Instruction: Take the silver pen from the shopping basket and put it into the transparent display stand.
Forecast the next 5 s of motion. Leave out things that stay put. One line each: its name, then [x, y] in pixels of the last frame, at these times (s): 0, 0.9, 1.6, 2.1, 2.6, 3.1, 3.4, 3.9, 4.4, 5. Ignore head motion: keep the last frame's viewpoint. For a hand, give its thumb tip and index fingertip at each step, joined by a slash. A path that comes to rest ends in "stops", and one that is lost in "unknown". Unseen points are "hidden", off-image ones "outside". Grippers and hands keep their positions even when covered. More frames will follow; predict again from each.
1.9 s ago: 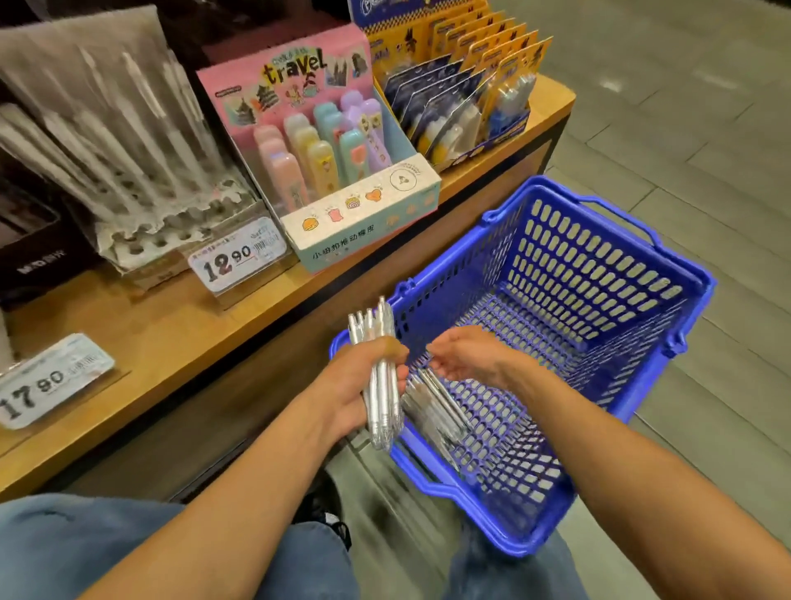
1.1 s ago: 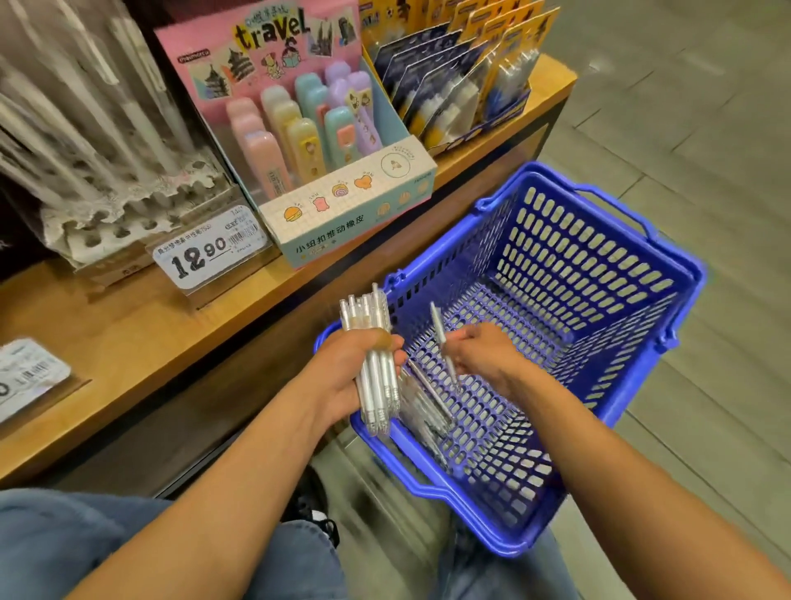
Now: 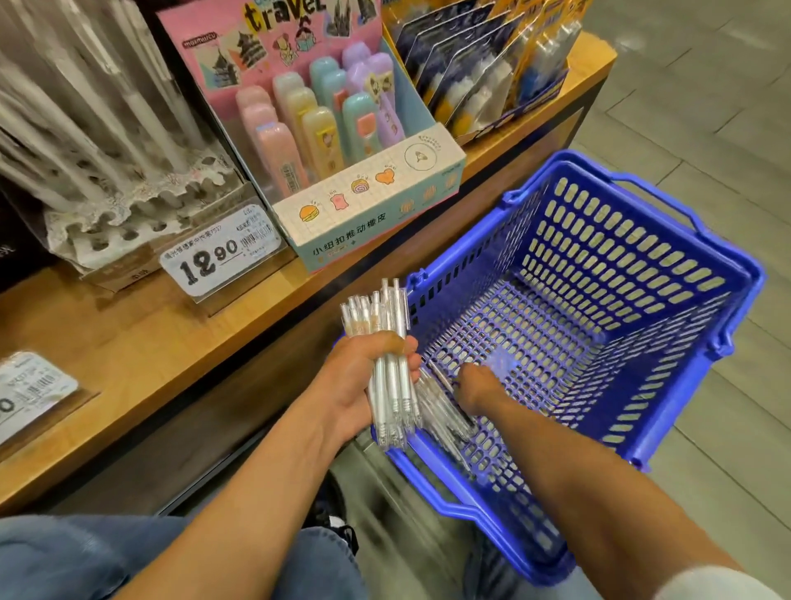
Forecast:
bunch of silver pens: [387, 365] [386, 356] [383, 356] [392, 365] [375, 382] hidden hidden hidden hidden hidden
silver pen: [445, 381] [399, 345] hidden hidden hidden hidden hidden hidden hidden hidden
silver pen: hidden hidden hidden [467, 380] [545, 389] hidden hidden hidden hidden hidden
left hand: [409, 351]/[415, 348] [425, 318]/[420, 327] [415, 336]/[411, 334] [424, 343]/[419, 338] [430, 362]/[420, 350] unknown
right hand: [461, 386]/[466, 384] [399, 363]/[401, 343] [443, 402]/[451, 401] [467, 391]/[473, 404] [533, 357]/[537, 383] unknown

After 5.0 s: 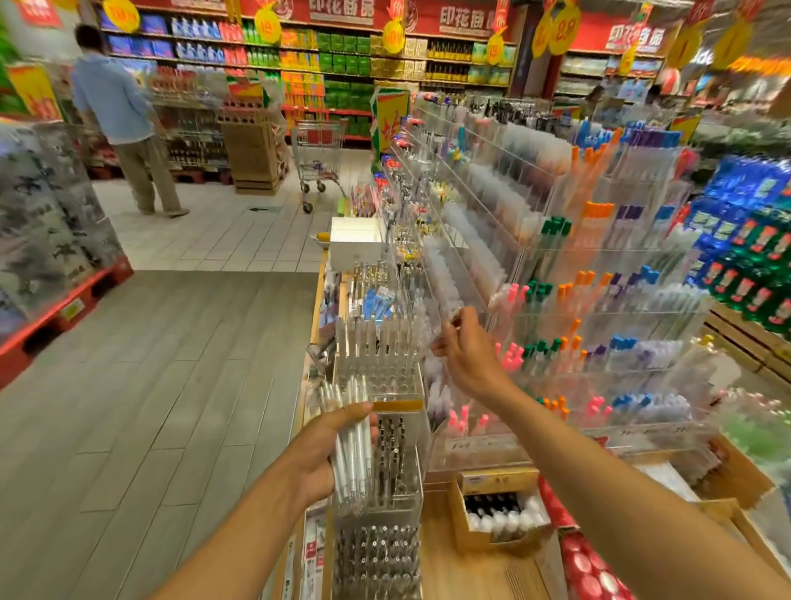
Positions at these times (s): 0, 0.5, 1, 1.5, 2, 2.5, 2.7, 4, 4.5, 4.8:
bunch of silver pens: [350, 442] [342, 423] [355, 427] [356, 428] [356, 425] [360, 423] [368, 423] [356, 426] [365, 415] [370, 413]
silver pen: [439, 365] [418, 360] hidden hidden hidden hidden hidden hidden hidden hidden
silver pen: hidden hidden hidden [392, 394] [419, 363] hidden hidden hidden hidden hidden
left hand: [377, 412]/[382, 421] [369, 396]/[376, 407] [383, 396]/[390, 407] [386, 399]/[391, 406] [386, 399]/[387, 403] [392, 398]/[392, 406] [404, 404]/[409, 410] [386, 410]/[390, 410] [387, 402]/[396, 400] [391, 396]/[394, 394]
right hand: [445, 321]/[446, 333] [413, 339]/[419, 348] [391, 364]/[389, 380] [403, 342]/[403, 352] [423, 333]/[433, 337] [405, 352]/[428, 365] [392, 361]/[398, 375] [421, 337]/[436, 340] [408, 344]/[425, 345] [410, 361]/[430, 355]

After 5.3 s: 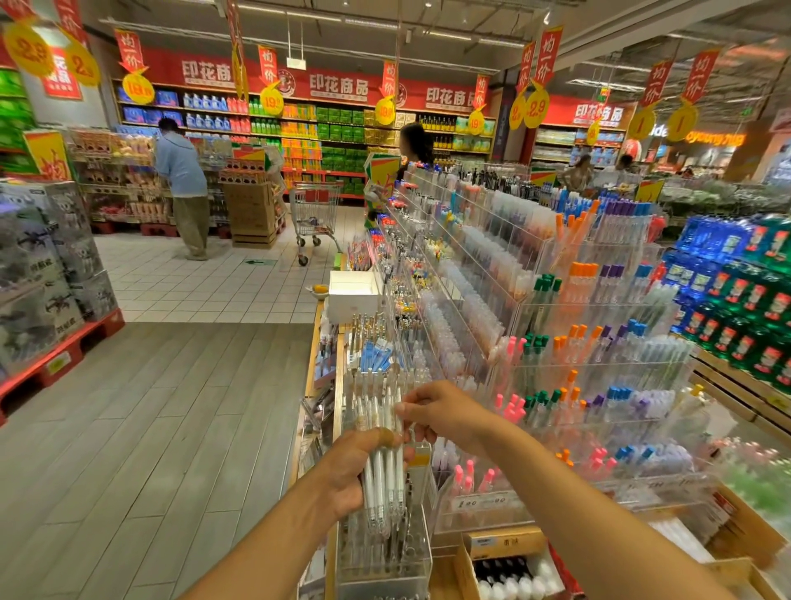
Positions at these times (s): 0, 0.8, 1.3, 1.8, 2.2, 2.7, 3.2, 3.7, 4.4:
bunch of silver pens: [381, 463] [359, 470] [358, 466] [367, 456] [372, 448] [361, 467] [363, 466] [367, 461] [369, 451]
silver pen: [399, 452] [422, 385] hidden hidden hidden hidden hidden hidden hidden
silver pen: hidden hidden hidden [383, 422] [390, 417] [421, 389] [413, 407] hidden hidden
left hand: [405, 448]/[411, 445] [379, 452]/[380, 448] [378, 451]/[381, 448] [394, 436]/[399, 434] [397, 422]/[408, 425] [377, 445]/[389, 446] [379, 444]/[390, 445] [386, 440]/[392, 440] [394, 419]/[406, 421]
right hand: [394, 409]/[398, 420] [425, 353]/[426, 349] [415, 373]/[418, 383] [395, 368]/[394, 362] [390, 376]/[390, 382] [422, 351]/[427, 355] [406, 380]/[412, 384] [402, 385]/[407, 379] [388, 376]/[385, 388]

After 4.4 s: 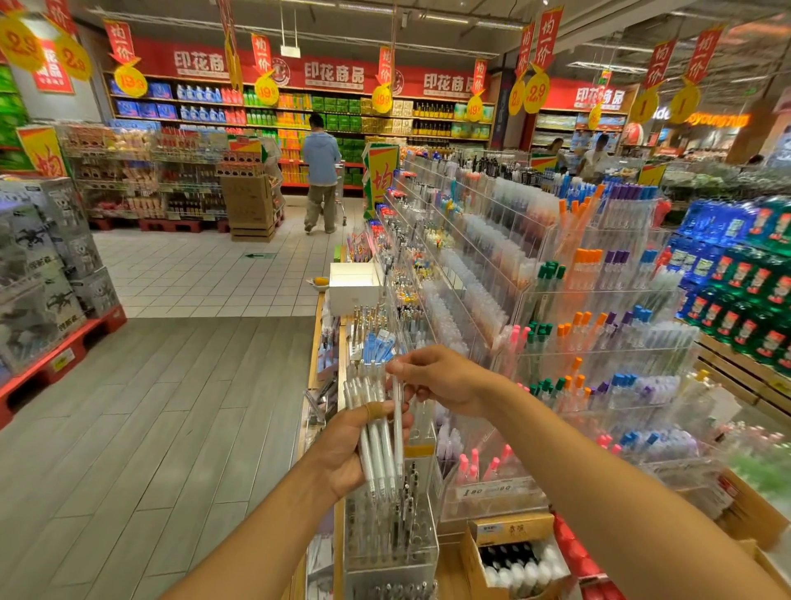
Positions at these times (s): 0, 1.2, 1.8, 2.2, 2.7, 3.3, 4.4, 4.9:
bunch of silver pens: [374, 443] [368, 462] [373, 457] [363, 466] [362, 464] [367, 457] [357, 469] [359, 468]
silver pen: hidden hidden [394, 437] [406, 388] [402, 392] hidden hidden hidden
left hand: [398, 411]/[411, 412] [389, 434]/[400, 439] [398, 425]/[416, 428] [385, 438]/[397, 440] [384, 444]/[389, 437] [388, 435]/[401, 435] [372, 446]/[379, 444] [379, 438]/[385, 439]
right hand: [391, 367]/[388, 380] [406, 392]/[417, 383] [390, 390]/[394, 398] [419, 341]/[414, 346] [408, 358]/[402, 360] [402, 376]/[396, 368] [408, 347]/[410, 351] [405, 377]/[408, 381]

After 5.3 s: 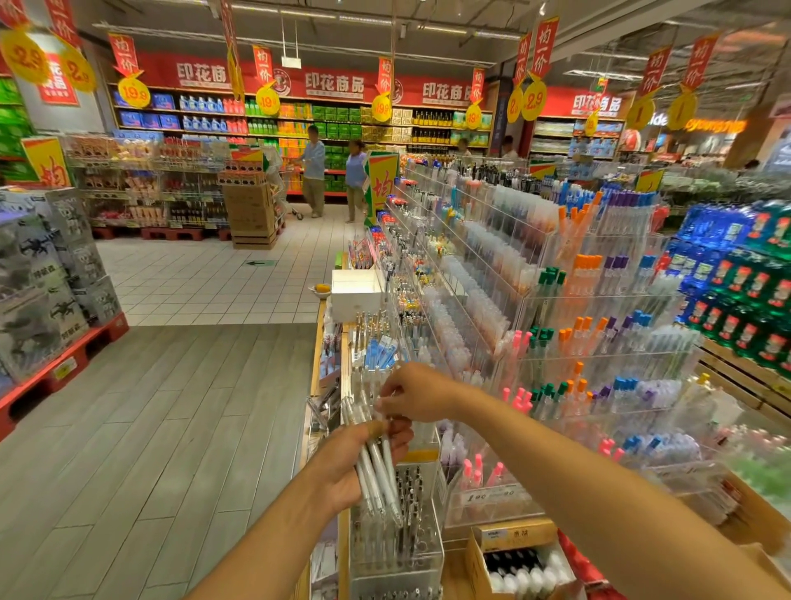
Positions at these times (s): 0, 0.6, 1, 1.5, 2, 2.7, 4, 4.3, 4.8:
bunch of silver pens: [373, 460] [355, 465] [358, 469] [362, 468] [372, 463] [355, 448] [349, 460] [353, 450] [361, 440]
left hand: [396, 428]/[411, 430] [370, 433]/[379, 438] [372, 445]/[372, 446] [378, 454]/[385, 450] [393, 437]/[399, 432] [375, 414]/[384, 420] [362, 426]/[379, 433] [368, 416]/[383, 425] [378, 397]/[394, 401]
right hand: [376, 400]/[380, 406] [408, 356]/[412, 359] [414, 361]/[418, 360] [411, 384]/[409, 378] [399, 382]/[398, 375] [395, 345]/[402, 353] [387, 377]/[399, 380] [386, 377]/[391, 370] [371, 367]/[377, 378]

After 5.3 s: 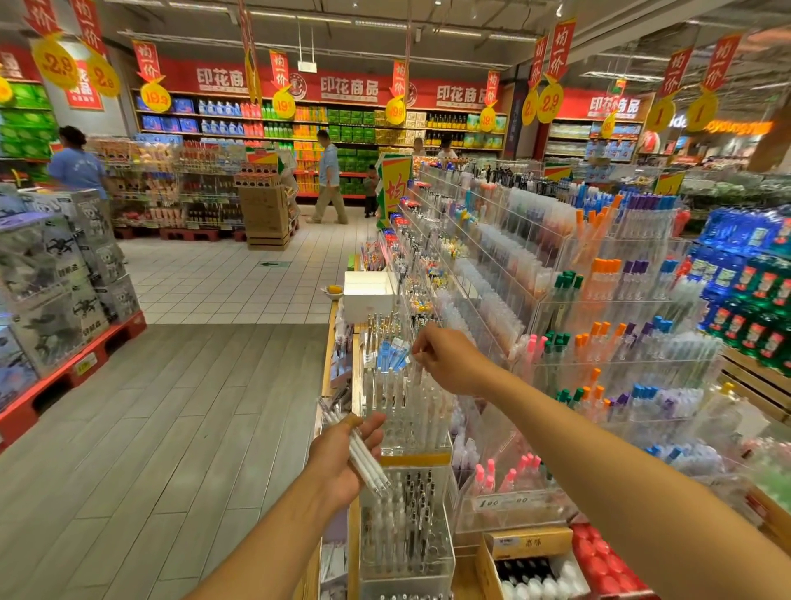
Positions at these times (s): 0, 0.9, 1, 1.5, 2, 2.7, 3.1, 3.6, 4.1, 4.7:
bunch of silver pens: [360, 452] [370, 455] [373, 453] [371, 450] [366, 463] [377, 443] [373, 447] [356, 452] [373, 406] [382, 404]
silver pen: hidden hidden hidden [394, 417] [410, 405] hidden hidden hidden hidden hidden
silver pen: hidden hidden hidden hidden hidden [388, 430] [394, 415] [405, 386] hidden hidden
left hand: [364, 420]/[373, 416] [384, 419]/[397, 418] [391, 416]/[400, 415] [388, 405]/[406, 412] [373, 431]/[388, 437] [398, 400]/[410, 400] [393, 392]/[413, 402] [355, 412]/[363, 415] [379, 386]/[392, 386] [391, 394]/[390, 405]
right hand: [420, 349]/[414, 353] [409, 383]/[405, 378] [402, 379]/[396, 368] [393, 369]/[397, 377] [409, 374]/[417, 377] [393, 379]/[381, 374] [392, 365]/[396, 373] [401, 353]/[412, 355] [391, 377]/[401, 379] [421, 383]/[429, 382]

